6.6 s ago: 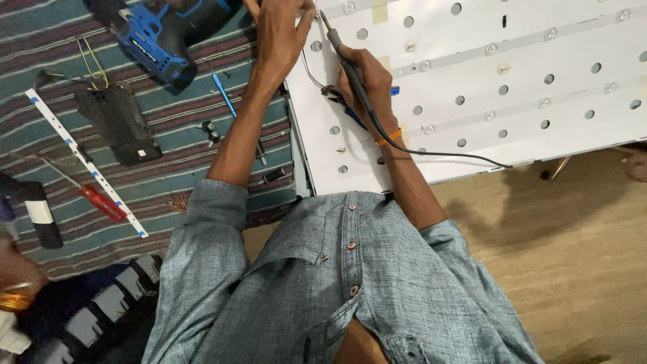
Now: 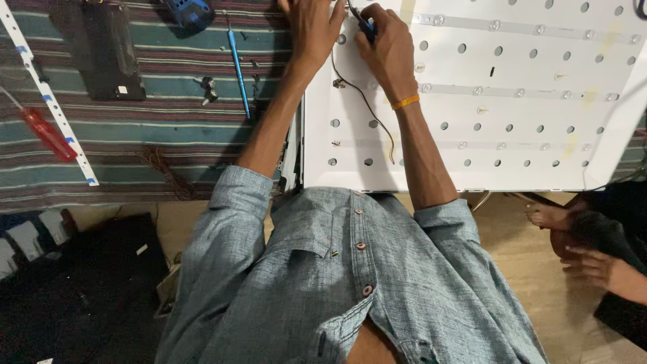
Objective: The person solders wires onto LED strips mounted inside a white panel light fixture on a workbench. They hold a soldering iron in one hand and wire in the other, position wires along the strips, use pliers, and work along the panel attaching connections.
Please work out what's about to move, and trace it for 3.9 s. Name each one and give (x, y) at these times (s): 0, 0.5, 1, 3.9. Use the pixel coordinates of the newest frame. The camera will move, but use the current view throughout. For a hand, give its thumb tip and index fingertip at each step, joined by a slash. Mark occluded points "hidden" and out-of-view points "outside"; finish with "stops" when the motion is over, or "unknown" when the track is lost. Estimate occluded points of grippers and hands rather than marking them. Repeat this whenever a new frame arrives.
blue-handled pliers: (364, 24) (355, 18) (375, 27) (334, 82)
right hand: (359, 29)/(364, 13) (353, 28)/(358, 10) (371, 35)/(376, 19) (326, 96)/(326, 69)

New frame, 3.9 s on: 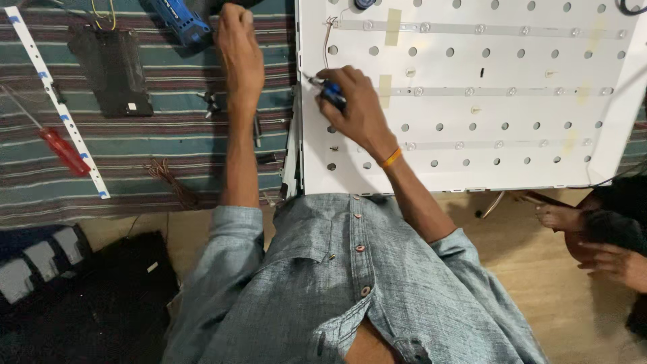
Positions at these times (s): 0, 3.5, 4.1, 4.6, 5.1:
grey corded soldering iron: hidden hidden hidden (585, 61) (370, 88)
blue-handled pliers: (329, 91) (267, 142) stops
thin dark wire with yellow tip: (327, 56) (338, 101) stops
left hand: (251, 9)/(247, 11) (324, 27)/(333, 14) (325, 29)/(342, 12) (325, 29)/(346, 16) (316, 42)/(333, 32)

